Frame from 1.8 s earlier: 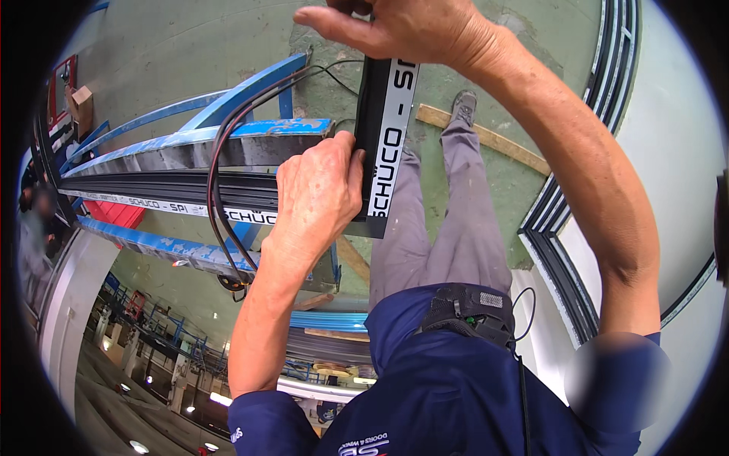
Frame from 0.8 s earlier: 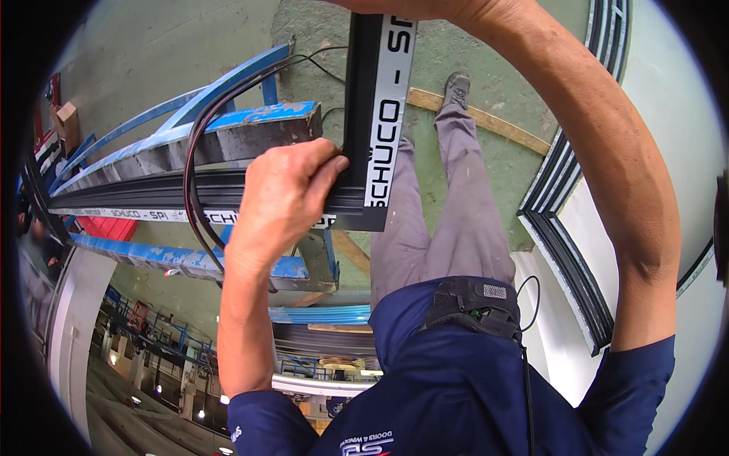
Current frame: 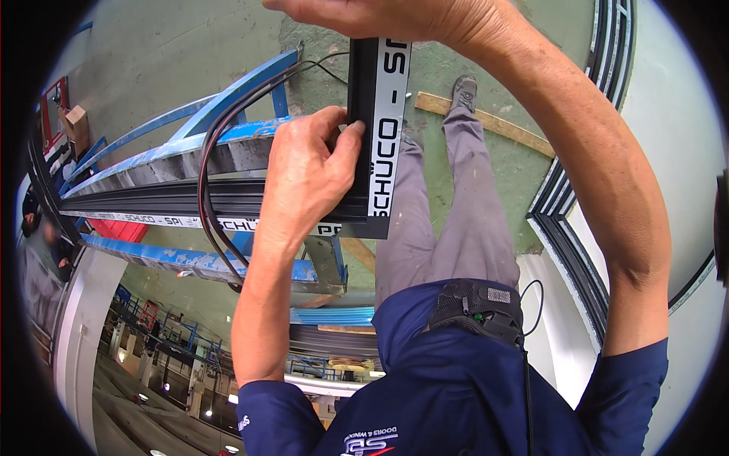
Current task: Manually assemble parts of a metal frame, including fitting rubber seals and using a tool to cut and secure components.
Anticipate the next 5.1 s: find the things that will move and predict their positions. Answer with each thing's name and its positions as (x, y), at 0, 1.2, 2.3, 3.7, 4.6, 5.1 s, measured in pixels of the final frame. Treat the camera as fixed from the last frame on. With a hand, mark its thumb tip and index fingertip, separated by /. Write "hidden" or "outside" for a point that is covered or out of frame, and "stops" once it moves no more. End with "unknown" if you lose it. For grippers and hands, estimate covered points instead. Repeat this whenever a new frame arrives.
left hand: (355, 130)/(347, 128) (351, 125)/(348, 132) (347, 110)/(351, 126) (370, 75)/(376, 98) (372, 75)/(371, 87) (368, 96)/(378, 95)
right hand: outside (288, 7)/outside (273, 24)/(330, 3) (301, 15)/outside (311, 15)/(356, 1) (391, 3)/(372, 2)

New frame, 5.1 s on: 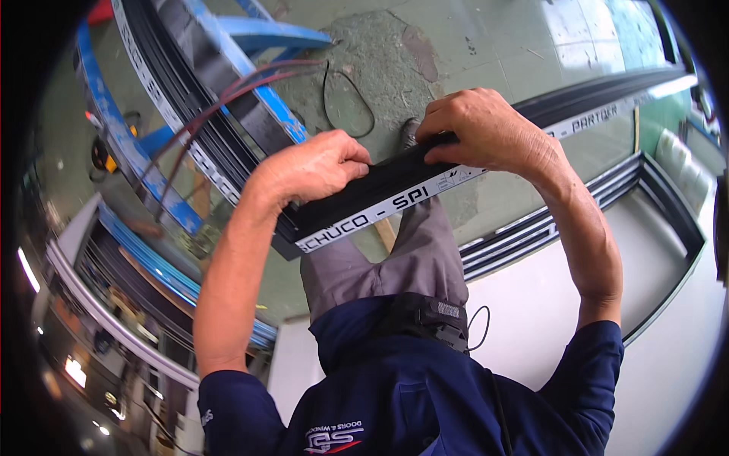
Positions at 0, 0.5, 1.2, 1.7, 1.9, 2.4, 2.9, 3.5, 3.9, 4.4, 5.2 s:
left hand: (363, 173)/(365, 172) (339, 187)/(337, 175) (237, 190)/(244, 195) (249, 180)/(252, 188) (236, 196)/(250, 202) (230, 196)/(254, 201) (223, 197)/(247, 198) stops
right hand: (439, 153)/(433, 138) (403, 158)/(405, 147) (366, 168)/(376, 154) (351, 177)/(379, 145) (338, 187)/(367, 154) (380, 156)/(387, 147) (341, 175)/(368, 156) (400, 144)/(411, 144) (372, 161)/(368, 154) (359, 158)/(366, 156) (355, 170)/(372, 165)

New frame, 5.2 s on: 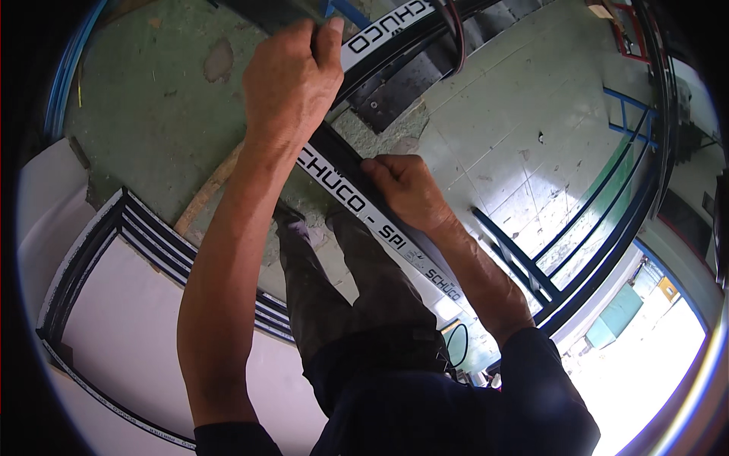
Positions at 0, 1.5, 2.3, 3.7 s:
left hand: (339, 24)/(314, 55) (321, 12)/(299, 31) (340, 20)/(318, 53) (319, 16)/(297, 18)
right hand: (364, 165)/(361, 175) (413, 225)/(408, 242) (349, 157)/(354, 178) (437, 236)/(437, 226)

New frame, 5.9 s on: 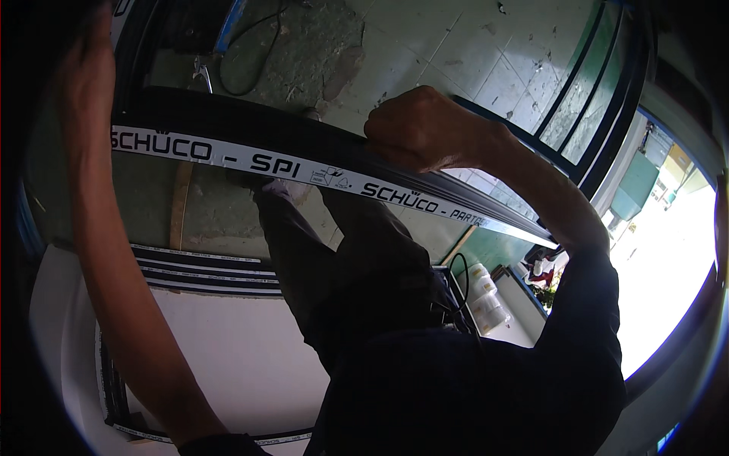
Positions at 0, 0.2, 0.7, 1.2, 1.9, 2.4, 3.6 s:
right hand: (364, 154)/(380, 139) (327, 147)/(342, 128) (306, 139)/(320, 122) (265, 122)/(278, 109) (221, 113)/(231, 99) (195, 109)/(209, 97) (179, 104)/(173, 89)

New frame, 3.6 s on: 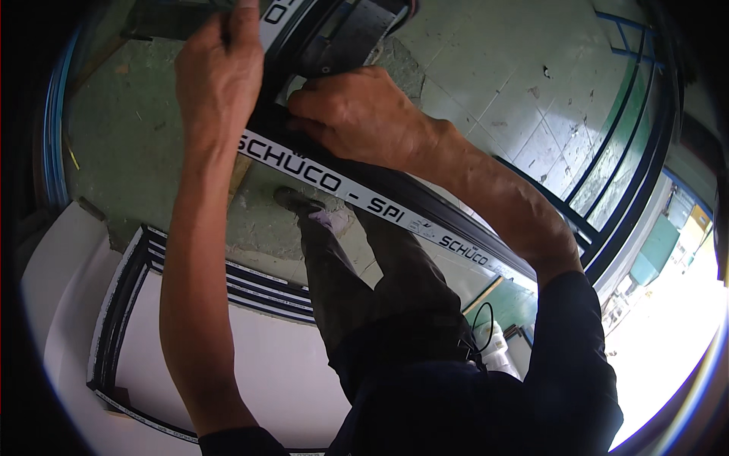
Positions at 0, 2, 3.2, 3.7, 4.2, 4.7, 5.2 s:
left hand: (247, 2)/(242, 31) (245, 15)/(219, 42) (223, 17)/(216, 21) (490, 220)/(462, 216) (415, 197)/(400, 187) outside unknown
right hand: (308, 127)/(303, 112) (291, 137)/(308, 161) (403, 171)/(413, 157) (538, 247)/(527, 243) (531, 253)/(525, 248) (537, 235)/(524, 233) (421, 277)/(419, 262)

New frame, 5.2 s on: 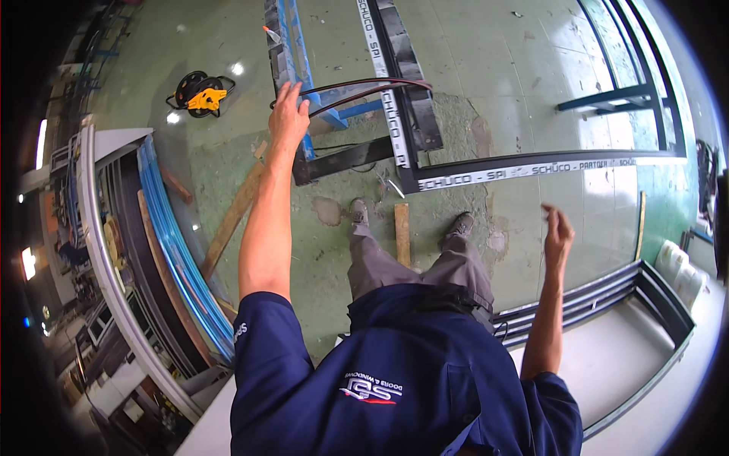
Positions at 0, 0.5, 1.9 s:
black rubber seal strip: (376, 90) (359, 101) (286, 79)
left hand: (306, 102)/(299, 85) (302, 138)/(302, 128) (240, 54)/(249, 53)
right hand: (552, 212)/(546, 206) (483, 285)/(478, 284) (262, 84)/(277, 59)

